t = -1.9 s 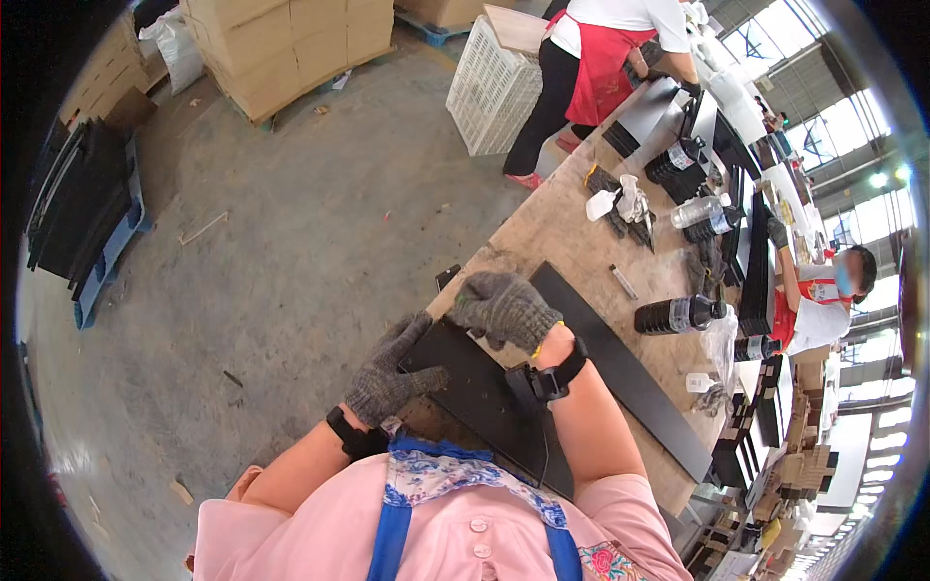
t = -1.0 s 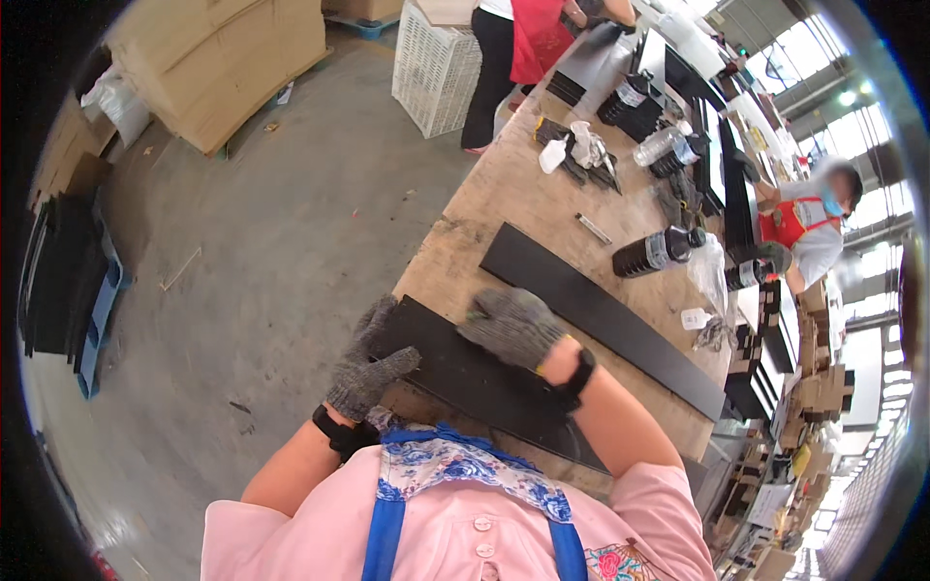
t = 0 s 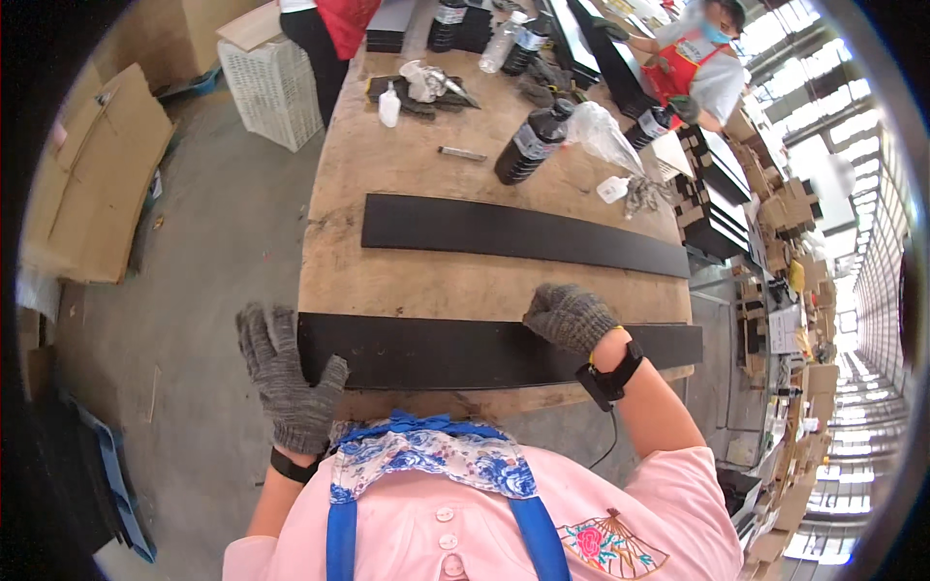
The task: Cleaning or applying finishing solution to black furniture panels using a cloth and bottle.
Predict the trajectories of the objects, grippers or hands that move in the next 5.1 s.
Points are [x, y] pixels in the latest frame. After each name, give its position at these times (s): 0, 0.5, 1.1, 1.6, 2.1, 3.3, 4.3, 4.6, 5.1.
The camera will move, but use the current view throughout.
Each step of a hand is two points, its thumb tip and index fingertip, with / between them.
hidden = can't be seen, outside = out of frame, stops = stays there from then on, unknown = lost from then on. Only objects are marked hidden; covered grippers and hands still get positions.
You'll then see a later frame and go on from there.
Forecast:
black-stained green cloth: [532, 317] [591, 326] [630, 322] [679, 322] [687, 321] [691, 347] [613, 369] [689, 360] [662, 353]
left hand: [340, 362]/[282, 311] [442, 398]/[427, 306] [433, 397]/[425, 306] [532, 393]/[547, 313] [553, 385]/[582, 313] [558, 389]/[579, 314] [561, 371]/[586, 317] [559, 378]/[587, 317] [568, 376]/[583, 318]
right hand: [531, 318]/[539, 311] [589, 316]/[592, 320] [628, 318]/[626, 320] [681, 316]/[681, 318] [686, 314]/[686, 317] [694, 341]/[690, 343] [612, 375]/[617, 370] [690, 358]/[691, 362] [665, 354]/[666, 356]

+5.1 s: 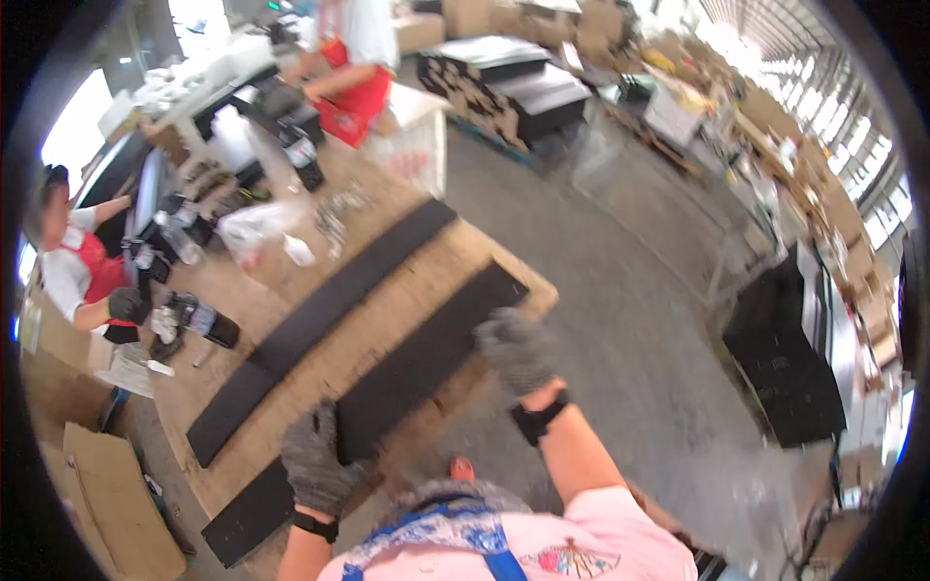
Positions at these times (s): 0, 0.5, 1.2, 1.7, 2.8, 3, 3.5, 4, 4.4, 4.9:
black-stained green cloth: [484, 331] [538, 304] [354, 483] [359, 459] [266, 540] [247, 555] [243, 563] [242, 562] [250, 562] [274, 535]
left hand: [371, 456]/[329, 406] [260, 488]/[235, 473] [249, 525]/[231, 496] [216, 516]/[219, 502] [227, 511]/[233, 501] stops
right hand: [488, 330]/[496, 328] [536, 295]/[549, 296] [355, 474]/[364, 472] [356, 456]/[367, 453] [277, 531]/[281, 534] [253, 551]/[256, 554] [246, 566]/[246, 561] [242, 570]/[245, 564] [250, 568]/[250, 559] [277, 532]/[282, 529]

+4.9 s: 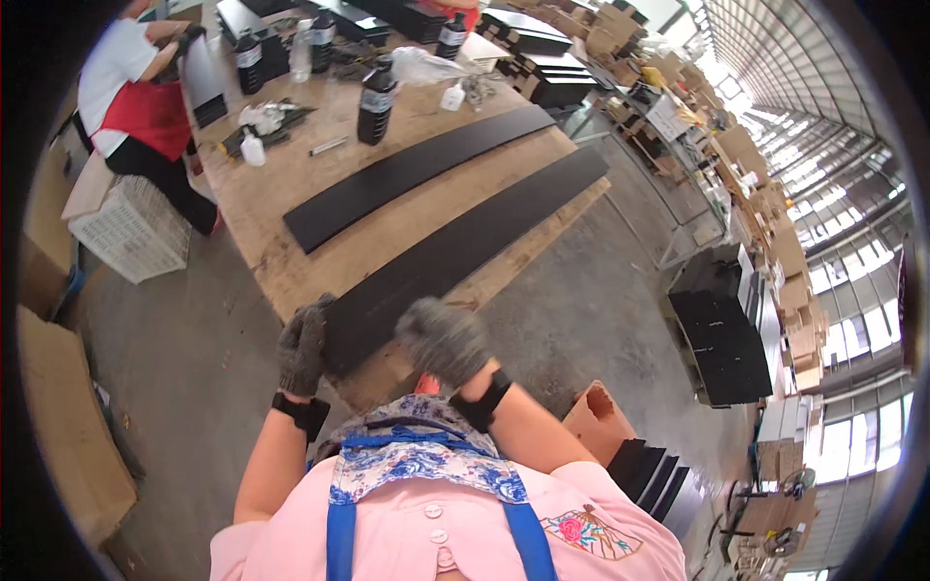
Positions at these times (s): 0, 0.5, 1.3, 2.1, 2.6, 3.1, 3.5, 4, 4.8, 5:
long black furniture panel: [487, 231] [487, 231] [487, 231] [487, 231] [485, 215] [489, 228] [470, 258] [371, 305] [419, 279] [443, 261]
black-stained green cloth: [407, 325] [521, 231] [584, 189] [606, 164] [611, 151] [583, 135] [589, 148] [558, 156] [317, 372] [322, 367]
left hand: [316, 317]/[325, 305] [319, 315]/[294, 291] [473, 280]/[461, 213] [515, 256]/[495, 207] [499, 200]/[482, 186] [514, 254]/[489, 191] [514, 251]/[496, 192] [497, 231]/[473, 199] [354, 348]/[318, 349] [348, 354]/[316, 346]
right hand: [417, 318]/[424, 313] [520, 232]/[524, 233] [584, 185]/[587, 187] [612, 154]/[608, 154] [620, 148]/[611, 143] [578, 140]/[572, 131] [586, 145]/[580, 140] [574, 148]/[559, 143] [315, 371]/[310, 351] [321, 364]/[311, 351]

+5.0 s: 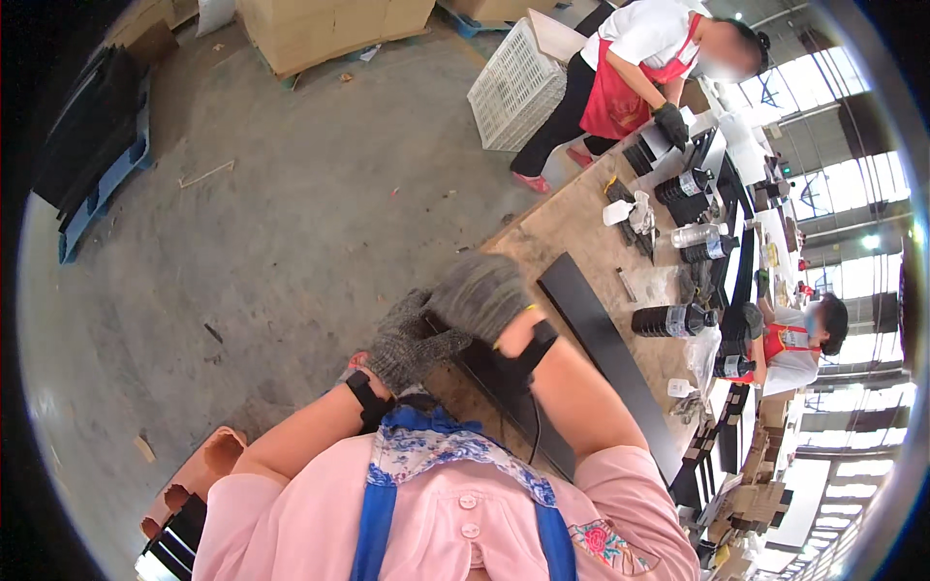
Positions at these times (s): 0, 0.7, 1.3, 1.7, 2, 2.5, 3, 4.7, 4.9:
long black furniture panel: [526, 413] [546, 437] stops
black-stained green cloth: [437, 302] [484, 277] [524, 341] [605, 448] [598, 437] [646, 504] [642, 524] [589, 500] [586, 508]
left hand: [457, 331]/[458, 296] [470, 343]/[459, 294] [458, 340]/[451, 295] [466, 339]/[463, 267] [527, 453]/[588, 405] [518, 449]/[577, 400] [557, 481]/[609, 452] [566, 485]/[617, 454] [569, 486]/[602, 453]
right hand: [442, 301]/[453, 291] [487, 283]/[480, 273] [521, 352]/[533, 345] [595, 447]/[603, 445] [601, 437]/[603, 436] [647, 502]/[645, 503] [654, 513]/[648, 513] [593, 504]/[593, 506] [591, 506]/[587, 513]

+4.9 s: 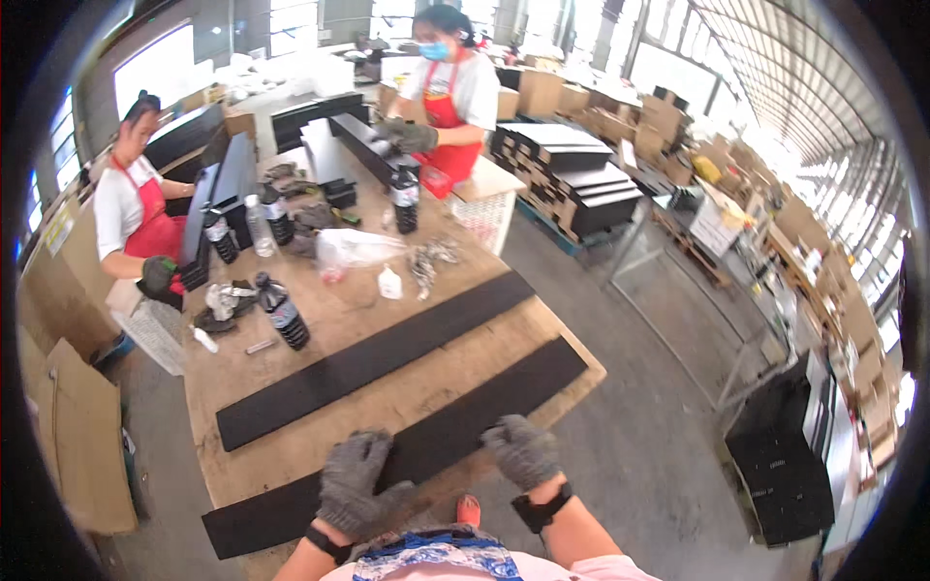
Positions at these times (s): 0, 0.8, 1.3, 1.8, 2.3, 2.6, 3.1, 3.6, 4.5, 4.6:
long black furniture panel: [418, 449] [418, 449] [418, 449] [418, 449] [418, 449] [418, 449] [406, 422] [368, 339] [382, 345] [382, 345]
black-stained green cloth: [493, 439] [545, 408] [449, 450] [337, 513] [271, 571] [425, 571] [569, 531] [569, 470] [609, 323] [579, 328]
left hand: [410, 489]/[386, 439] [217, 509]/[216, 495] [218, 505]/[227, 497] [226, 503]/[236, 489] [212, 513]/[205, 481] [331, 558]/[309, 498] [398, 495]/[383, 412] [362, 385]/[364, 313] [475, 410]/[461, 358] [534, 414]/[520, 365]
right hand: [492, 432]/[502, 437] [537, 413]/[543, 412] [450, 445]/[455, 443] [340, 519]/[342, 521] [268, 575]/[273, 565] [428, 555]/[427, 550] [578, 513]/[574, 512] [582, 453]/[571, 452] [623, 323]/[608, 316] [601, 322]/[582, 320]

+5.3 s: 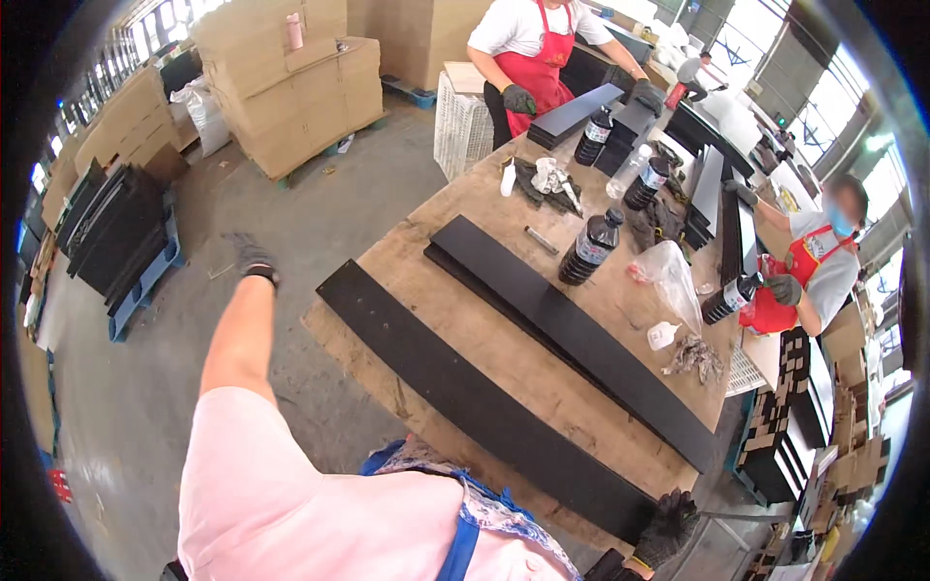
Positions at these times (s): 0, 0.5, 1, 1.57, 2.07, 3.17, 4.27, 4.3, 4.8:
black-stained green cloth: [674, 507] [672, 504] [664, 512] [665, 492] [655, 448] [638, 441] [652, 446] stops
plastic bottle of black liquid: [590, 248] [590, 248] [583, 242] [678, 398] [628, 411] [632, 412] [659, 425] [657, 424] [642, 425]
left hand: [279, 255]/[268, 231] [549, 243]/[544, 195] [559, 228]/[566, 222] [623, 400]/[643, 356] [569, 430]/[605, 375] [558, 400]/[610, 362] [583, 402]/[639, 374] [578, 411]/[636, 374] [573, 429]/[621, 377]
right hand: [690, 519]/[689, 498] [696, 517]/[692, 501] [689, 521]/[687, 499] [685, 502]/[678, 479] [659, 463]/[664, 431] [624, 450]/[654, 432] [650, 458]/[657, 435] [653, 459]/[658, 435] [660, 460]/[654, 436]

